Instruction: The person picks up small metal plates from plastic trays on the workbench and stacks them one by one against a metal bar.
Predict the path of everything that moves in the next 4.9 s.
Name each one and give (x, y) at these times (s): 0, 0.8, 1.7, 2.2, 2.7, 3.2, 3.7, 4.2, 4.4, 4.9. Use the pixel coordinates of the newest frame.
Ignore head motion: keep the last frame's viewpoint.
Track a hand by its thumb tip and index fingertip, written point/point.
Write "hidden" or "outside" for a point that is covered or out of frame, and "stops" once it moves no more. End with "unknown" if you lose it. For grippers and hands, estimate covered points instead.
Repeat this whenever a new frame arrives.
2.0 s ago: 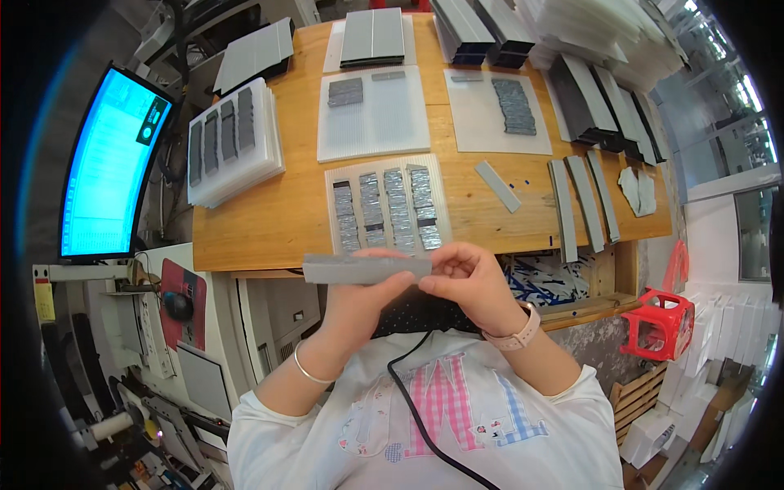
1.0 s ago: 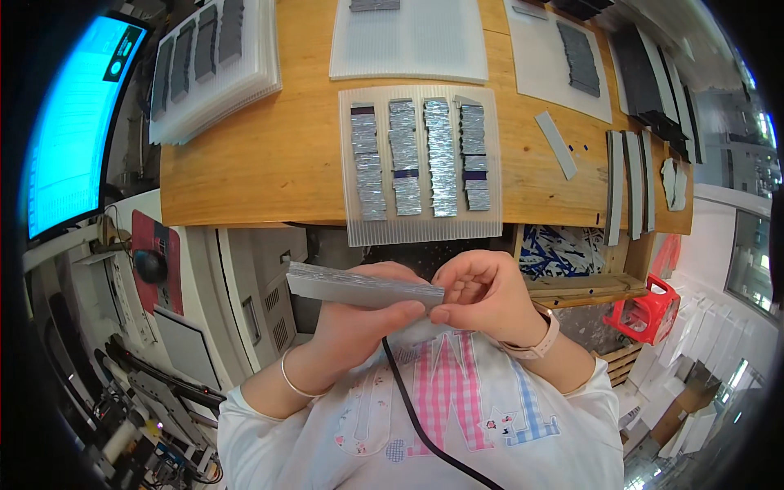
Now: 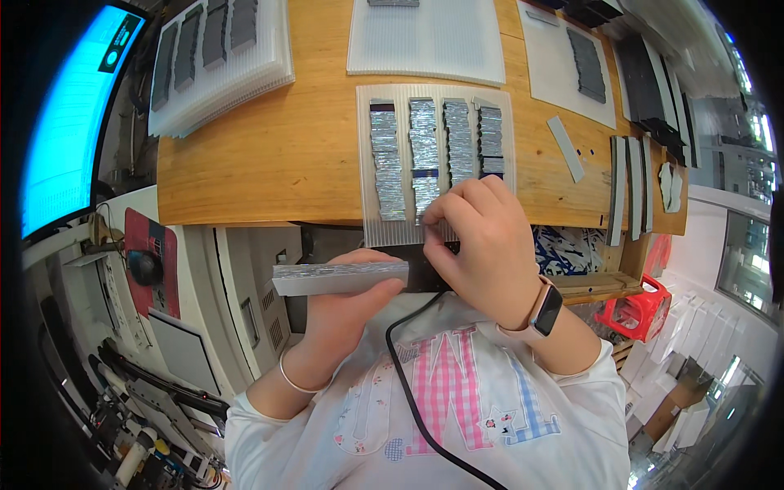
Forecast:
bundle of long gray metal strips: (341, 277) (341, 279) (344, 276) (327, 271) (290, 246) (284, 239) (259, 244) (102, 177) (92, 149) (113, 123)
plastic tray with four rows of metal plates: (437, 159) (437, 159) (437, 159) (437, 159) (438, 163) (437, 182) (425, 191) (255, 55) (213, 29) (207, 38)
left hand: (396, 283)/(395, 263) (398, 285)/(397, 265) (400, 284)/(397, 262) (383, 279)/(375, 251) (344, 243)/(335, 216) (337, 231)/(332, 209) (314, 242)/(308, 218) (142, 147)/(151, 130) (124, 119)/(132, 109) (142, 98)/(150, 96)
right hand: (445, 227)/(444, 219) (447, 232)/(447, 224) (477, 239)/(478, 232) (510, 223)/(512, 220) (519, 234)/(527, 213) (504, 250)/(508, 214) (511, 259)/(513, 206) (416, 98)/(407, 40) (343, 40)/outside (286, 45)/(289, 13)

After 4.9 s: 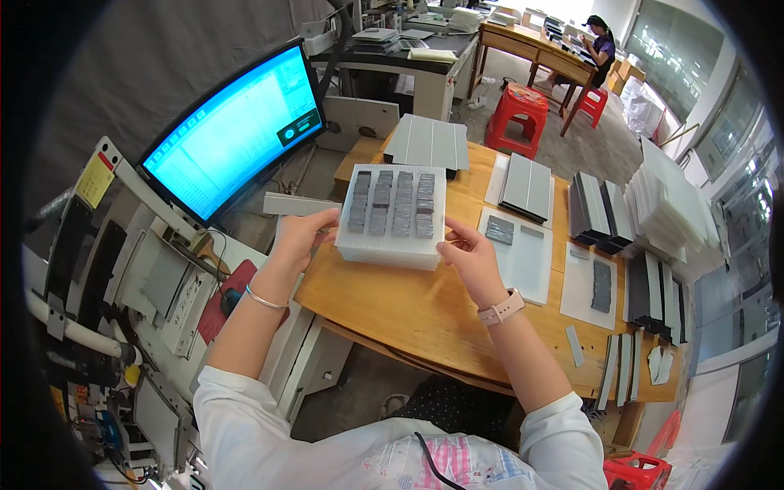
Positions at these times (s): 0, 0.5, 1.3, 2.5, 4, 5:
bundle of long gray metal strips: (301, 206) (303, 210) (303, 215) (346, 340) (459, 328) (458, 335)
translucent ribbed plastic tray: hidden hidden hidden (667, 168) (512, 357) (512, 357)
left hand: (333, 211)/(335, 213) (335, 214)/(337, 216) (335, 217)/(337, 219) (384, 361)/(379, 345) (489, 343)/(488, 333) (479, 350)/(485, 340)
right hand: (440, 246)/(443, 222) (438, 248)/(442, 225) (426, 261)/(443, 214) (641, 174)/(647, 167) (505, 354)/(507, 332) (497, 359)/(497, 346)

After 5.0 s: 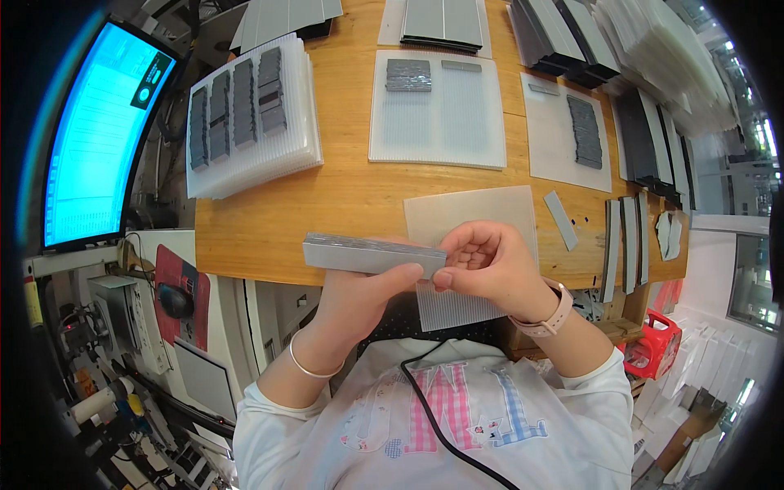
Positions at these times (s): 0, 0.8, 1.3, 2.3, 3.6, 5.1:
bundle of long gray metal strips: (374, 256) (363, 259) (375, 265) (369, 273) (343, 266) (365, 283)
small stack of shiny metal plates: hidden (437, 255) (436, 254) (436, 275) (432, 225) (428, 222)
left hand: (412, 271)/(420, 250) (409, 258)/(409, 238) (418, 258)/(420, 236) (420, 282)/(419, 262) (391, 269)/(383, 252) (402, 296)/(400, 269)
right hand: (441, 279)/(439, 255) (446, 268)/(441, 245) (443, 262)/(437, 224) (437, 295)/(433, 259) (444, 232)/(439, 215) (427, 296)/(425, 264)

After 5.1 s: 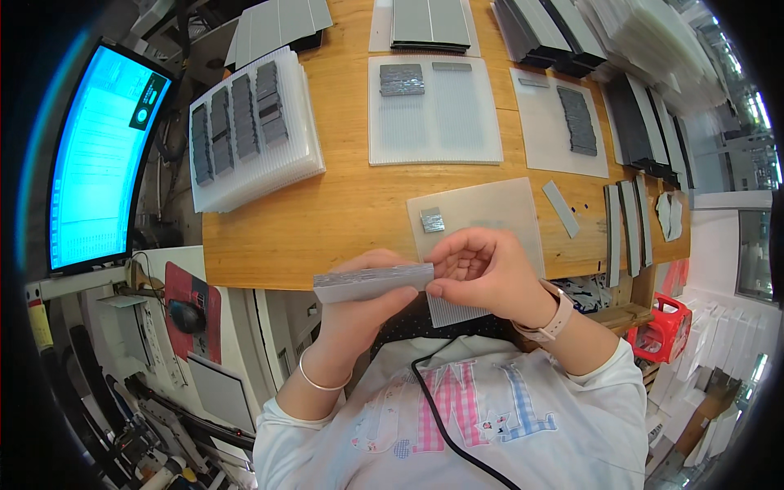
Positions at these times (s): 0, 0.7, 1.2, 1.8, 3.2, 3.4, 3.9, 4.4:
bundle of long gray metal strips: (374, 283) (370, 276) (382, 288) (386, 290) (358, 335) (367, 351) (406, 389) (422, 422)
small stack of shiny metal plates: hidden (440, 274) (434, 271) (442, 286) (439, 239) stops
left hand: (411, 293)/(407, 267) (411, 281)/(406, 261) (419, 280)/(418, 257) (426, 295)/(422, 274) (399, 362)/(400, 273) (407, 379)/(412, 288) (431, 411)/(458, 351) (457, 433)/(486, 368)
right hand: (435, 291)/(431, 260) (445, 294)/(443, 269) (445, 277)/(437, 251) (446, 304)/(440, 268) (456, 249)/(448, 229) (455, 254)/(448, 230) (450, 349)/(460, 338) (501, 338)/(505, 332)

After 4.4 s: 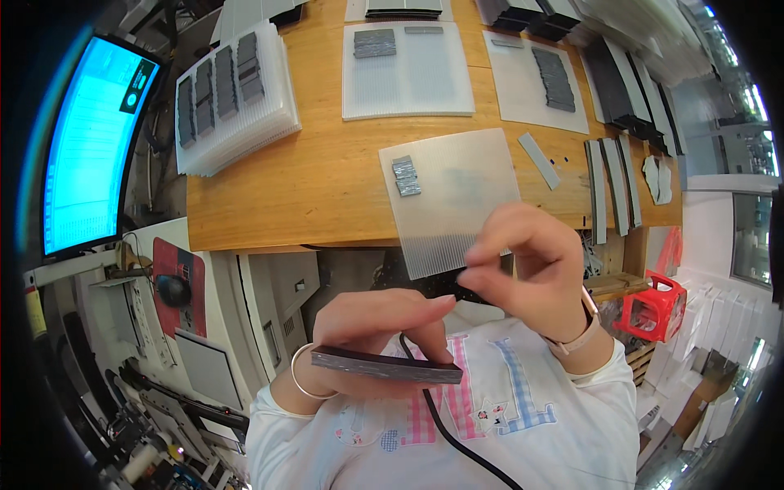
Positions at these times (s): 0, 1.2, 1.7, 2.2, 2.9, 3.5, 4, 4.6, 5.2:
bundle of long gray metal strips: (386, 365) (423, 329) (412, 348) (351, 396) outside outside outside outside outside
left hand: (429, 383)/(453, 299) (453, 337)/(473, 272) (448, 366)/(472, 291) (406, 409)/(377, 299) (332, 447)/(276, 347) outside/(294, 416) outside/(353, 431) outside/(393, 465) outside/(356, 466)
right hand: (471, 271)/(475, 265) (486, 284)/(488, 257) (487, 302)/(482, 277) (437, 340)/(432, 297) (344, 456)/(279, 456) (345, 433)/outside (382, 422)/outside (369, 443)/outside (386, 445)/outside

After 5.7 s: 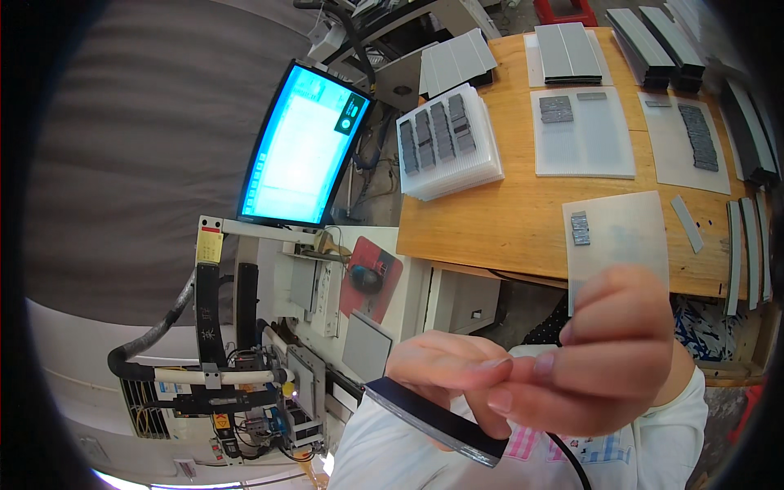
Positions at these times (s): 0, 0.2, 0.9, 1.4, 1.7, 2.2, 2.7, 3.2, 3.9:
bundle of long gray metal strips: (435, 423) (465, 421) hidden hidden hidden hidden (646, 456) outside outside
left hand: (443, 447)/(489, 364) (468, 453)/(546, 357) unknown
right hand: (510, 370)/(492, 401) (525, 370)/(535, 341) unknown

